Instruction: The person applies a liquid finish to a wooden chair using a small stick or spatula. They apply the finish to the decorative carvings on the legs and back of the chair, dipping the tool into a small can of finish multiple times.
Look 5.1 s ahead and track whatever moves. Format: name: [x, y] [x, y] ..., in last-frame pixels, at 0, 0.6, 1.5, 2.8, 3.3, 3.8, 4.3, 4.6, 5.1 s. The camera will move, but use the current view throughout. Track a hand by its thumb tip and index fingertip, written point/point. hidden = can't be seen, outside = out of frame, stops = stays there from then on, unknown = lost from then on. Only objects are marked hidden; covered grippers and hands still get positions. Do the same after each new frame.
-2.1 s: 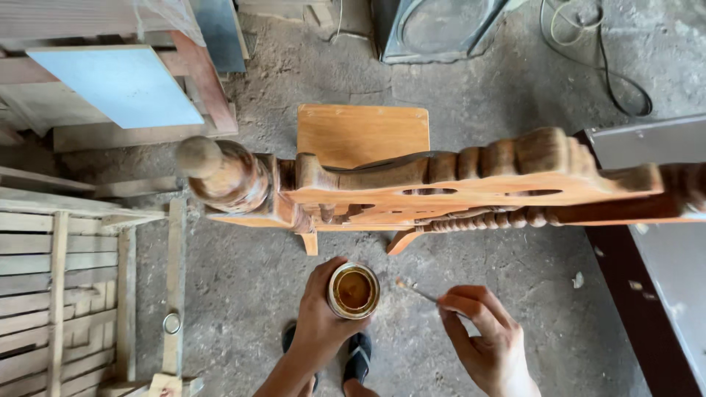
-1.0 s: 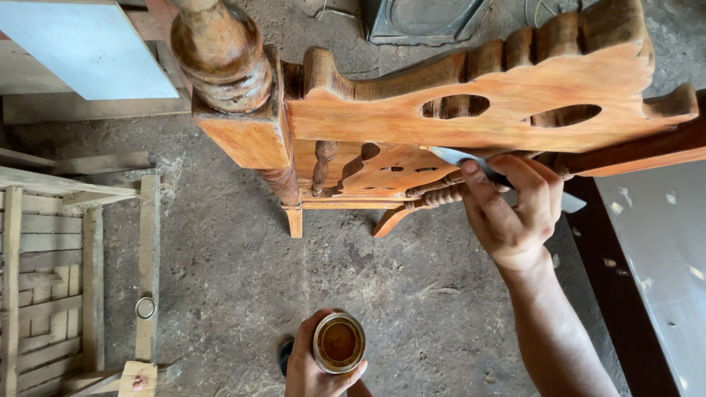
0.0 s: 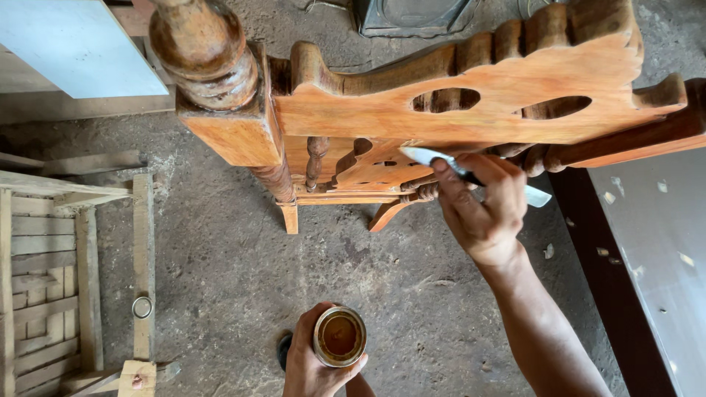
small open can of wood finish: [339, 336] [342, 336] [343, 340] [338, 343] [336, 344] [330, 345] [337, 329] [367, 320] [289, 315]
small metal spatula knife: [472, 176] [486, 175] [454, 165] [455, 165] [467, 162] [422, 229] [457, 332] [491, 308] [448, 202]
left hand: [362, 354]/[327, 306] [365, 356]/[328, 306] [367, 357]/[328, 308] [362, 357]/[324, 310] [360, 360]/[321, 312] [354, 363]/[318, 311] [362, 350]/[329, 303] [396, 344]/[358, 295] [320, 334]/[294, 283]
right hand: [439, 166]/[433, 157] [458, 168]/[447, 163] [432, 166]/[421, 156] [428, 159]/[420, 151] [440, 156]/[432, 149] [423, 236]/[422, 220] [462, 323]/[464, 309] [499, 303]/[502, 289] [453, 210]/[460, 188]

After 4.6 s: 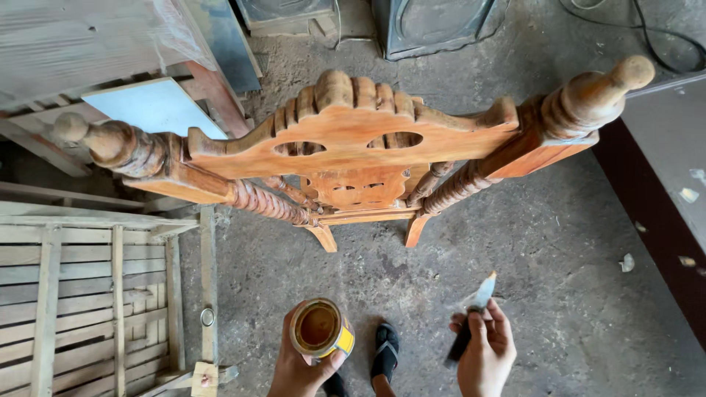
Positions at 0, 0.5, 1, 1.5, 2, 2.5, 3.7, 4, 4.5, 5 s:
small open can of wood finish: [320, 330] [264, 325] [247, 317] [251, 318] [256, 318] [257, 316] [257, 315] [250, 327] [215, 354] [222, 351]
small metal spatula knife: [471, 320] [361, 220] [359, 189] [322, 196] [356, 195] [321, 190] [345, 201] [358, 297] [441, 388] outside
left hand: [342, 353]/[317, 307] [291, 342]/[272, 297] [265, 329]/[254, 287] [266, 329]/[256, 288] [269, 330]/[259, 289] [270, 330]/[260, 289] [270, 336]/[258, 292] [268, 347]/[254, 300] [242, 378]/[205, 322] [258, 376]/[210, 321]
right hand: [477, 314]/[486, 299] [366, 227]/[376, 205] [345, 198]/[373, 183] [310, 200]/[335, 184] [338, 203]/[359, 187] [309, 197]/[331, 179] [349, 207]/[355, 191] [409, 284]/[363, 247] [425, 376]/[431, 384] outside

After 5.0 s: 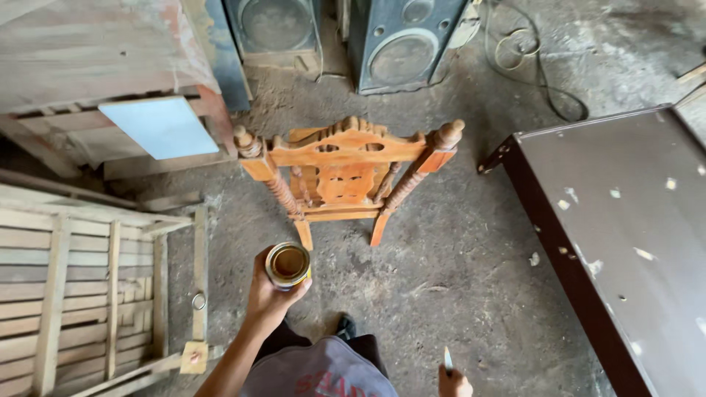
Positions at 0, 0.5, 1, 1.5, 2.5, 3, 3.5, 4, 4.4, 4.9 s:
small open can of wood finish: [288, 266] [265, 283] [304, 282] [295, 299] [271, 324] [283, 319] [290, 294] [329, 261] [344, 250] [347, 247]
small metal spatula knife: [449, 367] [444, 322] [454, 314] [448, 319] [418, 307] [416, 320] [388, 307] [377, 240] [368, 226] [377, 234]
left hand: [309, 280]/[280, 249] [293, 294]/[273, 272] [329, 304]/[298, 261] [318, 316]/[295, 280] [297, 338]/[271, 303] [306, 334]/[278, 297] [308, 307]/[289, 277] [340, 270]/[326, 248] [352, 258]/[343, 241] [355, 256]/[347, 239]
right hand: [433, 344]/[441, 355] [440, 315]/[441, 306] [451, 314]/[452, 302] [447, 318]/[447, 307] [419, 315]/[418, 302] [417, 324]/[417, 312] [392, 314]/[392, 302] [377, 245]/[378, 235] [366, 229]/[366, 220] [380, 239]/[379, 230]

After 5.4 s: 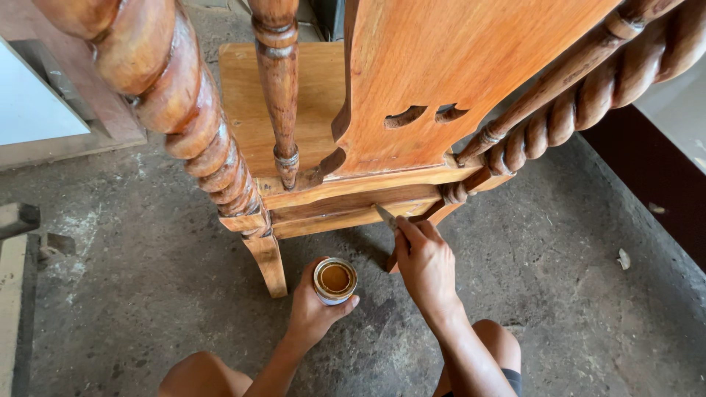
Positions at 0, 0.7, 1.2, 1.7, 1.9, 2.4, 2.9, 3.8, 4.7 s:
small metal spatula knife: [399, 232] [417, 175] [408, 165] [417, 166] [419, 155] [417, 160] [441, 156] [428, 158] [417, 164]
right hand: [401, 231]/[404, 218] [401, 175]/[395, 166] [401, 170]/[392, 160] [393, 172]/[383, 158] [396, 161]/[383, 149] [413, 159]/[411, 151] [426, 163]/[414, 152] [404, 170]/[393, 156] [394, 179]/[382, 160]

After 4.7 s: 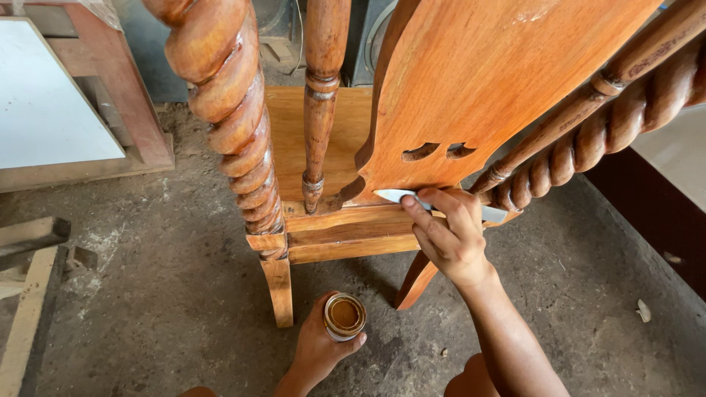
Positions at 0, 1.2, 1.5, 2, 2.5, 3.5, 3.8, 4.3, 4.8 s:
small metal spatula knife: [437, 204] [410, 282] [405, 299] [455, 231] [484, 196] [467, 193] [454, 217] [446, 211] [449, 207]
left hand: [366, 336]/[338, 293] [367, 332]/[339, 288] [367, 334]/[340, 287] [362, 322]/[330, 279] [363, 323]/[331, 278] [364, 323]/[333, 279] [367, 325]/[336, 280] stops
right hand: [414, 216]/[405, 199] [411, 294]/[384, 277] [390, 303]/[370, 300] [435, 250]/[435, 242] [458, 196]/[456, 185] [443, 199]/[440, 188] [434, 222]/[428, 213] [431, 226]/[418, 205] [430, 223]/[413, 204]

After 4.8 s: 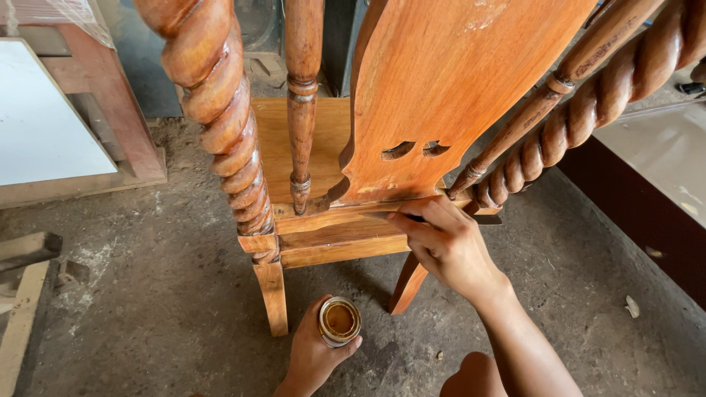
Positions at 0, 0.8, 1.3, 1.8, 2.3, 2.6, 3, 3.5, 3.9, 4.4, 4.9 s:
small open can of wood finish: [339, 321] [335, 321] [334, 322] [336, 321] [333, 322] [334, 323] [333, 321] [333, 322] [336, 321] [322, 318] [323, 321]
small metal spatula knife: [430, 218] [462, 205] [456, 205] [452, 203] [456, 200] [468, 210] [468, 206] [452, 207] [418, 227] [387, 314] [395, 329]
left hand: [361, 339]/[330, 297] [359, 339]/[328, 296] [357, 338]/[326, 295] [358, 340]/[327, 295] [357, 339]/[326, 295] [357, 341]/[326, 296] [355, 339]/[324, 295] [355, 339]/[324, 295] [356, 338]/[325, 296] [344, 337]/[317, 298] [343, 339]/[317, 301]
right hand: [414, 234]/[397, 217] [442, 216]/[433, 201] [433, 212]/[425, 196] [431, 212]/[420, 197] [426, 203]/[417, 195] [444, 218]/[436, 201] [445, 205]/[441, 193] [431, 220]/[421, 199] [413, 242]/[398, 224] [388, 325]/[389, 301] [394, 336]/[396, 317]

